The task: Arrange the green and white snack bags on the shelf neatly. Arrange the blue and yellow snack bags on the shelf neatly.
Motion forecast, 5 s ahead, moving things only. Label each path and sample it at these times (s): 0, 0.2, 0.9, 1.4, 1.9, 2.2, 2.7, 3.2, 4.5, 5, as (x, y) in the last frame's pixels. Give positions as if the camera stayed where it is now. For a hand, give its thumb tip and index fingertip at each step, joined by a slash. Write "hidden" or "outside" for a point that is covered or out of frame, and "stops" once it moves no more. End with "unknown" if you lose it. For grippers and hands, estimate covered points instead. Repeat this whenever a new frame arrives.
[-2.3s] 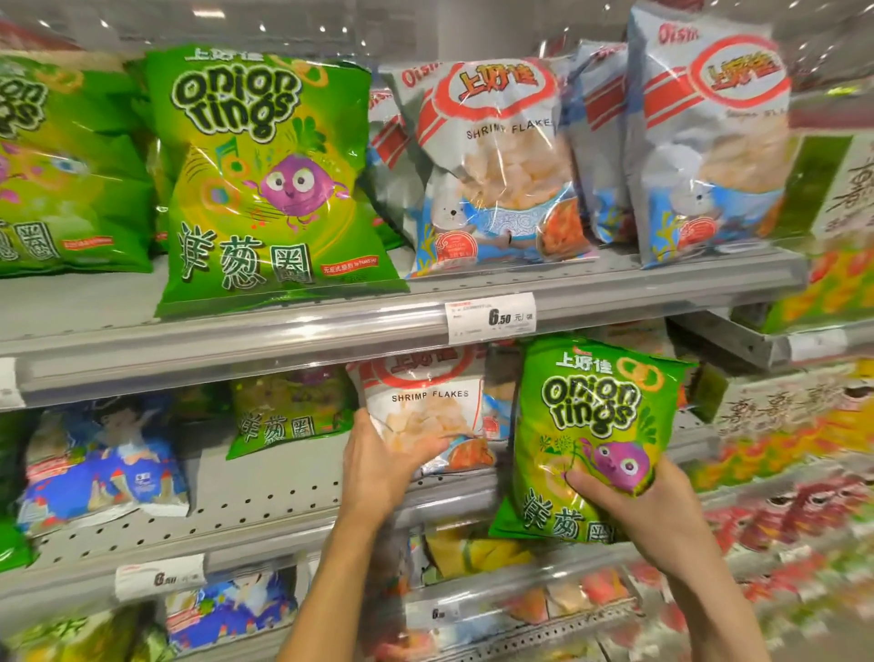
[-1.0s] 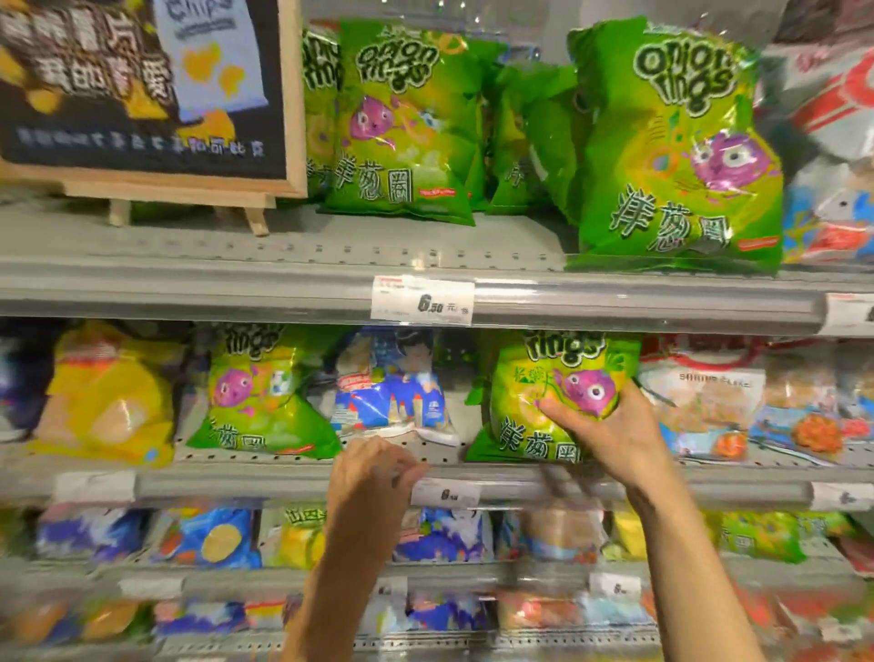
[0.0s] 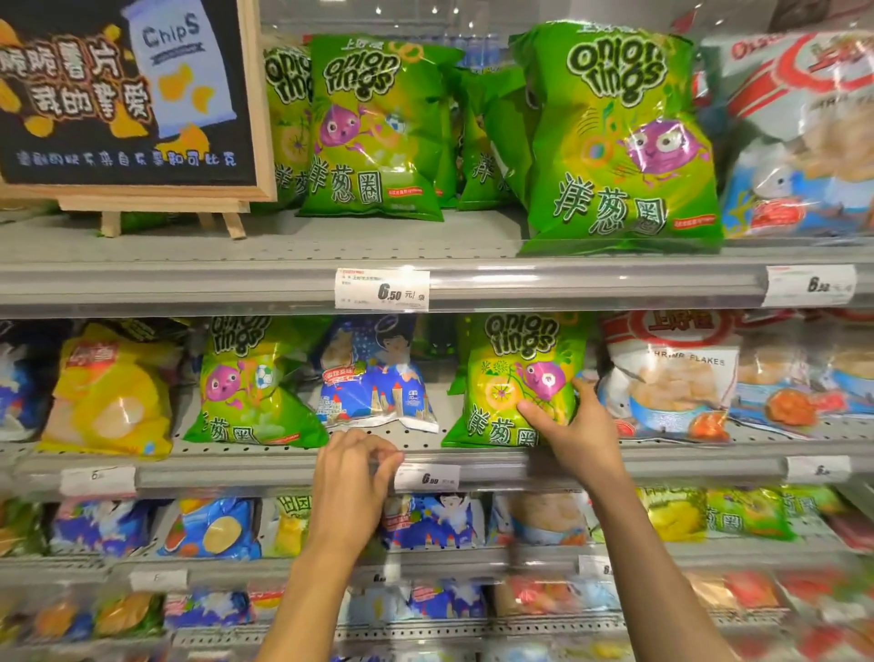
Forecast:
green onion rings bag: (522, 379) (529, 381) (608, 383) stops
green onion rings bag: (253, 382) (253, 382) (253, 382) (277, 391) (267, 389) (251, 383) (342, 381) (369, 385) (387, 384) (387, 384)
blue snack bag: (371, 375) (371, 375) (371, 375) (368, 375) (357, 374) (378, 373) (461, 408) (462, 413) (183, 388) (234, 385)
left hand: (406, 453)/(396, 450) (393, 442)/(393, 444) (194, 408)/(175, 389) (250, 396)/(227, 374) (250, 389)/(245, 375) (236, 388)/(226, 371) (333, 391)/(312, 372) (374, 394)/(362, 383) (116, 473)/(95, 462) (112, 470)/(91, 465)
right hand: (517, 404)/(560, 379) (525, 404)/(582, 379) (364, 412)/(412, 394) (363, 387)/(403, 379) (333, 385)/(377, 391) (360, 376)/(409, 364) (432, 446)/(479, 431) (439, 462)/(477, 437) (163, 417)/(227, 385) (229, 400)/(266, 390)

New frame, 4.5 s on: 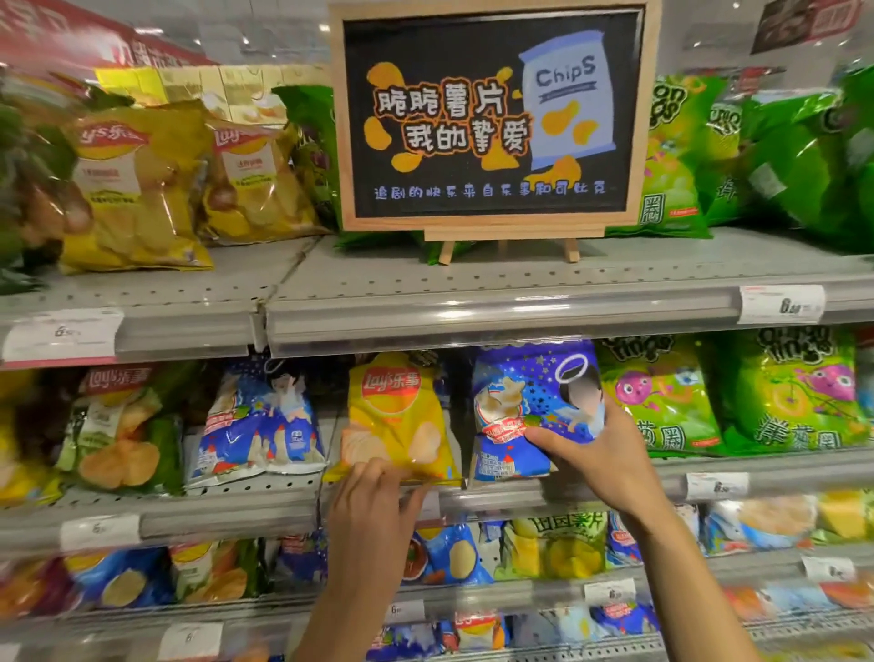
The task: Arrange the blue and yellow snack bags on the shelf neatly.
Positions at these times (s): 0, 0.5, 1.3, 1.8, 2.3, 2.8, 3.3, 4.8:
blue snack bag: (257, 420) (257, 420) (257, 420) (257, 420) (269, 417) (273, 421) (287, 421) (412, 414)
yellow Lay's chips bag: (393, 416) (393, 416) (393, 416) (393, 416) (387, 418) (395, 418) (424, 415) (381, 482)
left hand: (429, 500)/(407, 491) (424, 497)/(412, 493) (428, 494)/(409, 493) (308, 458)/(308, 465) (252, 417)/(226, 405) (266, 434)/(264, 422) (279, 435)/(274, 411) (273, 481)/(264, 455)
right hand: (528, 439)/(551, 405) (530, 421)/(549, 409) (523, 432)/(554, 395) (449, 417)/(474, 391) (361, 424)/(423, 393) (366, 432)/(403, 407) (397, 416)/(443, 394) (348, 499)/(388, 458)

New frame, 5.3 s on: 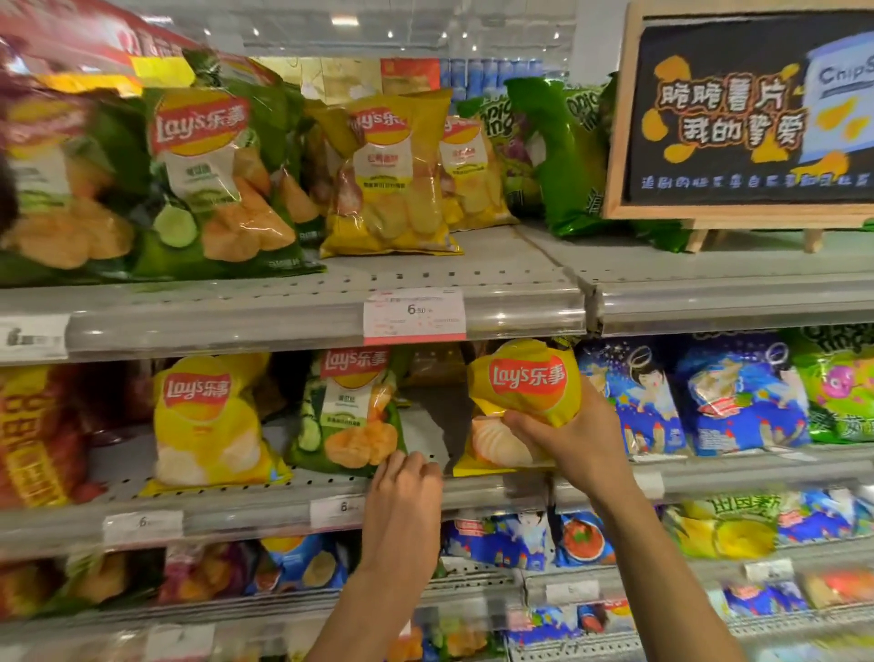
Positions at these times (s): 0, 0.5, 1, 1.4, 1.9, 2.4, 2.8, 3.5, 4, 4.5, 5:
yellow Lay's chips bag: (522, 407) (478, 413) (477, 410) (481, 409) (495, 408) stops
yellow Lay's chips bag: (212, 423) (212, 423) (212, 423) (212, 423) (212, 423) (225, 422) (215, 426) (303, 416) (353, 415) (358, 414) (362, 413)
green cucumber Lay's chips bag: (351, 410) (351, 410) (351, 410) (351, 410) (351, 410) (352, 411) (344, 411) (438, 426) (465, 441) (301, 451) (206, 422)
left hand: (429, 485)/(444, 465) (446, 476)/(448, 464) (450, 481)/(443, 465) (395, 475)/(392, 459) (175, 460)/(166, 443) (226, 428)/(193, 405) (215, 432)/(197, 406) (304, 413)/(278, 391) (356, 417)/(335, 393) (179, 469)/(181, 460) (116, 498)/(129, 494)
right hand: (505, 419)/(539, 382) (464, 427)/(492, 393) (469, 429)/(508, 392) (479, 417)/(518, 382) (348, 440)/(398, 407) (324, 424)/(377, 393) (320, 423)/(369, 393) (409, 455)/(455, 421) (434, 485)/(476, 449) (262, 502)/(321, 452) (177, 442)/(242, 399)

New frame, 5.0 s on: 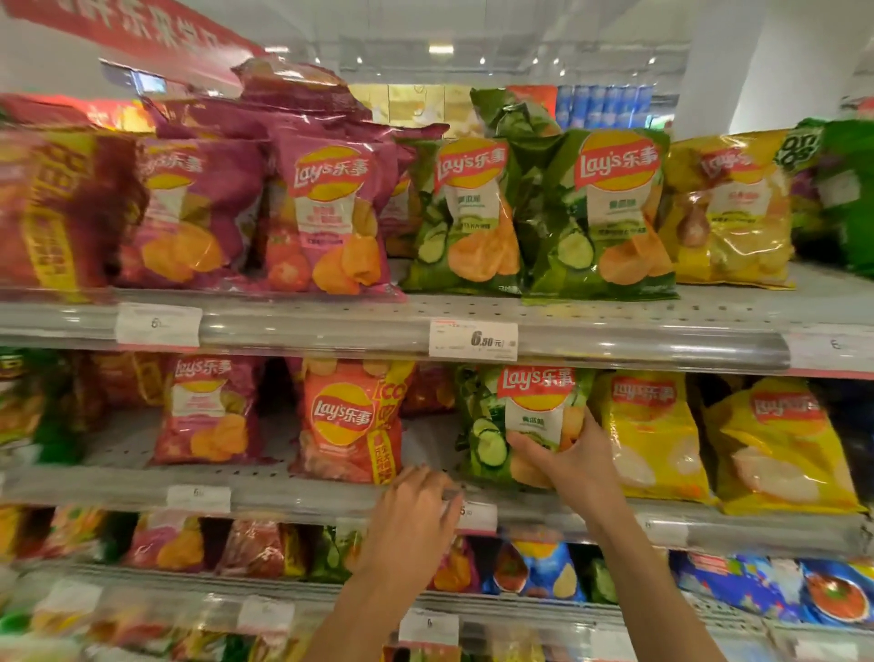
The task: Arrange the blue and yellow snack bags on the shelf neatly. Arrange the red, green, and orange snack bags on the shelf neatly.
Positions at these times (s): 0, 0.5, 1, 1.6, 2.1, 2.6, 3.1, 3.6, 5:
green cucumber Lay's chips bag: (526, 426) (510, 425) (513, 418) (564, 427) stops
pink tomato Lay's chips bag: (209, 410) (209, 410) (209, 410) (209, 410) (220, 409) (219, 414) (289, 412) (331, 417) (347, 418)
red Lay's chips bag: (351, 419) (351, 419) (351, 419) (351, 419) (348, 418) (341, 420) (397, 434) (416, 469) (168, 409)
left hand: (462, 486)/(459, 483) (465, 488)/(459, 488) (430, 502)/(432, 489) (174, 445)/(176, 437) (214, 423)/(186, 394) (207, 421)/(200, 391) (279, 429)/(262, 397) (322, 439)/(300, 397) (106, 493)/(90, 489)
right hand: (507, 442)/(545, 408) (493, 449)/(523, 415) (523, 452)/(566, 420) (335, 458)/(388, 427) (308, 445)/(388, 401) (309, 432)/(374, 400) (367, 449)/(431, 419) (378, 509)/(449, 463) (145, 423)/(211, 396)

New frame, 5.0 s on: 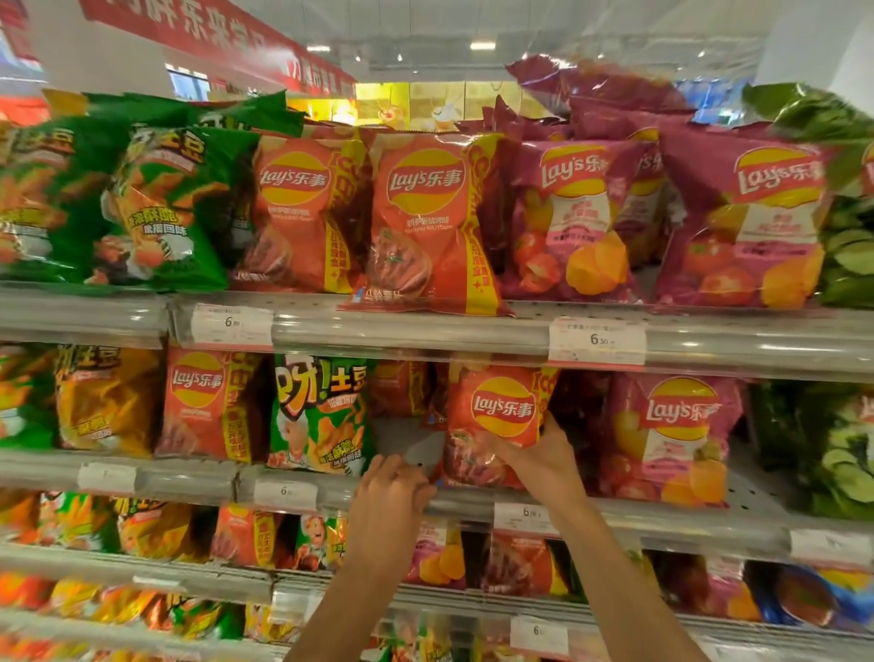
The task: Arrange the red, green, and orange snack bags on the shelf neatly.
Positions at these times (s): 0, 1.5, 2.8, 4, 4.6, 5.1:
red Lay's chips bag: (212, 405) (212, 405) (216, 400) (250, 409) stops
green potato sticks bag: (321, 414) (321, 414) (354, 415) (254, 468) (100, 433) (173, 398)
left hand: (434, 510)/(430, 506) (166, 433)/(161, 430) (223, 408)/(210, 374) (223, 449)/(222, 435) (85, 496)/(88, 460) (89, 491)/(88, 461)
right hand: (473, 437)/(512, 408) (303, 429)/(358, 402) (317, 420)/(398, 383) (210, 528)/(297, 465) (93, 468)/(164, 425) (159, 399)/(262, 375)

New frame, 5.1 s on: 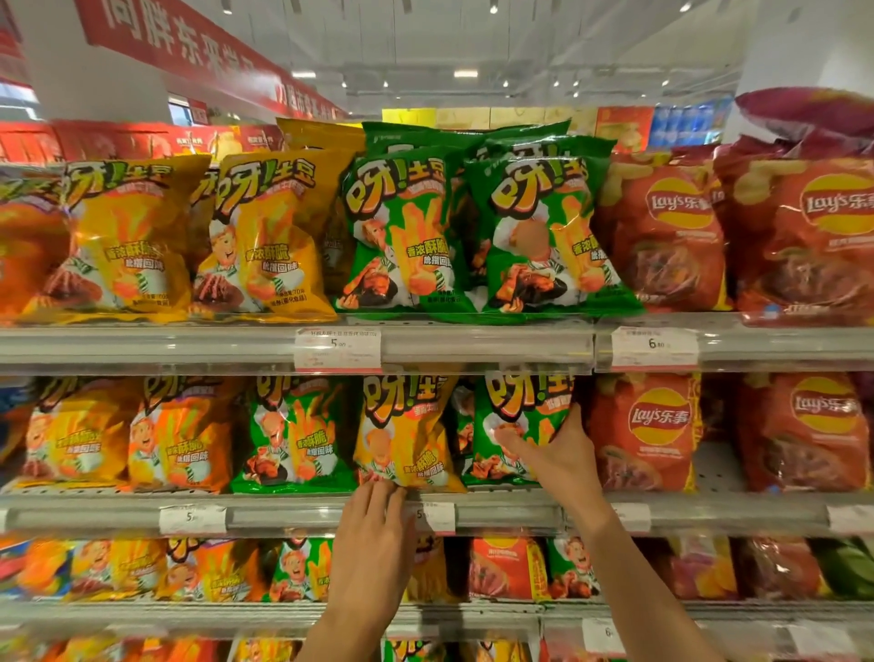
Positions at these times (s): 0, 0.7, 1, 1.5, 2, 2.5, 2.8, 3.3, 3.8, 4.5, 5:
green potato sticks bag: (296, 434) (296, 434) (296, 434) (296, 434) (296, 434) (298, 434) (289, 435) (240, 450) (327, 436) (382, 431) (341, 428)
yellow-orange potato sticks bag: (407, 431) (407, 431) (407, 431) (407, 431) (407, 431) (402, 433) (394, 433) (383, 447) (471, 489) (533, 511) (424, 521)
left hand: (408, 534)/(398, 502) (413, 516)/(402, 502) (414, 520)/(404, 501) (265, 463)/(257, 453) (268, 437)/(239, 421) (301, 439)/(285, 420) (299, 436)/(269, 405) (256, 458)/(222, 428) (339, 447)/(310, 417) (395, 446)/(364, 412) (377, 468)/(363, 433)
right hand: (495, 429)/(554, 399) (491, 444)/(536, 414) (528, 468)/(569, 439) (409, 473)/(434, 445) (377, 457)/(432, 428) (352, 432)/(431, 402) (357, 432)/(385, 417) (348, 446)/(374, 437) (427, 525)/(460, 516) (493, 541)/(532, 512) (357, 562)/(418, 519)

